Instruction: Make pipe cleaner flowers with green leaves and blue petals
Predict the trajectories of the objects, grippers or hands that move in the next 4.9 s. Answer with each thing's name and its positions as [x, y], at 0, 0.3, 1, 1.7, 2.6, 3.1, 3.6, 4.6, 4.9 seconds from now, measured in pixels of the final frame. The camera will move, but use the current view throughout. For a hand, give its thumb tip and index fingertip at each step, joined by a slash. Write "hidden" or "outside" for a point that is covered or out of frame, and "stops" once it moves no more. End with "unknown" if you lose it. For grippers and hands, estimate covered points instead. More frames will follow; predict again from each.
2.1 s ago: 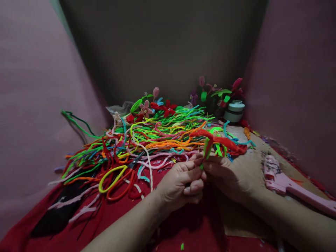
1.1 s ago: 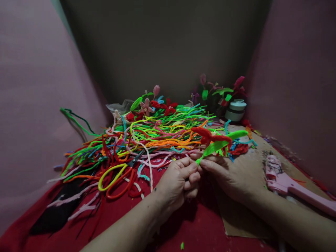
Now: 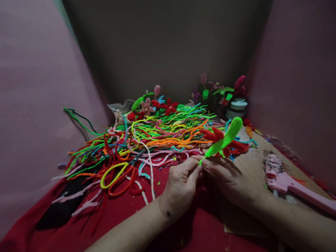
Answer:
red pipe cleaner flower with green leaf: [218, 145] [222, 142] [216, 141] [215, 139] [218, 144] [217, 142] [217, 139] stops
left hand: [203, 168]/[209, 171] [203, 165]/[207, 172] [204, 167]/[204, 175] [203, 160]/[200, 172] [201, 162]/[204, 170] [203, 162]/[205, 166] [205, 163]/[208, 164] [204, 167]/[207, 171] [202, 170]/[208, 163]

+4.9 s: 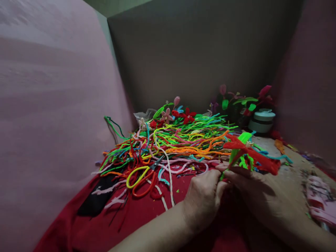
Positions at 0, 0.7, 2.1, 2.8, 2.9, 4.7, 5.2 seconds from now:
left hand: [226, 182]/[232, 175] [226, 176]/[228, 186] [223, 176]/[220, 184] [226, 179]/[225, 185] [226, 178]/[225, 185] [224, 177]/[227, 178] [221, 177]/[229, 175]
right hand: [227, 172]/[218, 167] [229, 176]/[222, 169] [223, 177]/[217, 173] [228, 168]/[224, 170] [228, 168]/[224, 169] [226, 171]/[224, 172] [227, 171]/[222, 172]

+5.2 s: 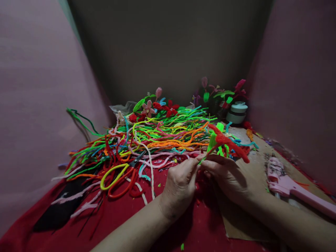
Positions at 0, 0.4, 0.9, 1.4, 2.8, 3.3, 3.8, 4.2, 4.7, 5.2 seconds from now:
left hand: [199, 168]/[207, 165] [201, 163]/[202, 169] [205, 165]/[208, 172] [203, 163]/[205, 175] [205, 168]/[203, 180] [199, 168]/[204, 172] [202, 165]/[202, 172] [206, 166]/[204, 174] [201, 163]/[199, 171] [203, 168]/[204, 174]

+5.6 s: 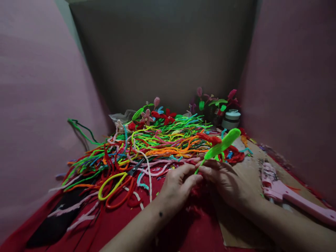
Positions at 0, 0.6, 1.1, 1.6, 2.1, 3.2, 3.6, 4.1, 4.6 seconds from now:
red pipe cleaner flower with green leaf: [216, 148] [216, 156] [206, 159] [211, 154] [214, 146] [210, 143] [215, 145] [211, 143] [213, 145]
left hand: [198, 174]/[202, 174] [212, 168]/[212, 165] [209, 167]/[204, 163] [207, 159]/[201, 153] [202, 170]/[201, 173] [202, 163]/[201, 167] [204, 166]/[204, 172] [202, 161]/[202, 168] [203, 164]/[205, 173]
right hand: [200, 169]/[194, 163] [199, 175]/[192, 171] [198, 180]/[199, 182] [200, 173]/[197, 167] [207, 159]/[209, 160] [203, 163]/[201, 162] [204, 163]/[206, 162] [203, 164]/[199, 162] [203, 163]/[202, 162]

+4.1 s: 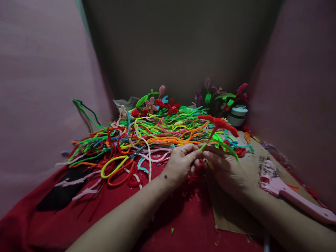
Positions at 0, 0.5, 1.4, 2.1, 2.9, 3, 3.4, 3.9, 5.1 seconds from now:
red pipe cleaner flower with green leaf: [214, 134] [216, 136] [203, 145] [202, 144] [200, 142] [200, 143] [199, 142] [198, 146] [202, 141]
left hand: [203, 151]/[202, 157] [204, 153]/[204, 162] [203, 156]/[203, 160] [203, 158]/[203, 163] [205, 160]/[197, 163] [204, 159]/[196, 164] [203, 162]/[200, 171] [202, 164]/[199, 170] [202, 160]/[201, 166]
right hand: [204, 153]/[200, 151] [204, 153]/[203, 151] [199, 166]/[199, 165] [196, 171]/[194, 172] [197, 166]/[192, 166] [196, 168]/[190, 168] [196, 170]/[191, 172] [197, 175]/[190, 181] [200, 174]/[193, 177]

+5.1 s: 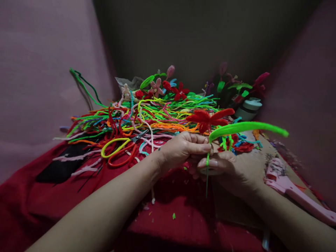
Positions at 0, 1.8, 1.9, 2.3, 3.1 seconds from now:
red pipe cleaner flower with green leaf: [214, 130] [217, 128] [216, 129] [205, 126] [202, 125]
left hand: [213, 149]/[210, 156] [219, 148]/[212, 144] [221, 149]/[210, 149] [213, 143]/[208, 148] [212, 142]/[210, 142]
right hand: [207, 164]/[198, 166] [206, 157]/[197, 162] [205, 157]/[198, 163] [206, 154]/[201, 162] [206, 154]/[207, 164]

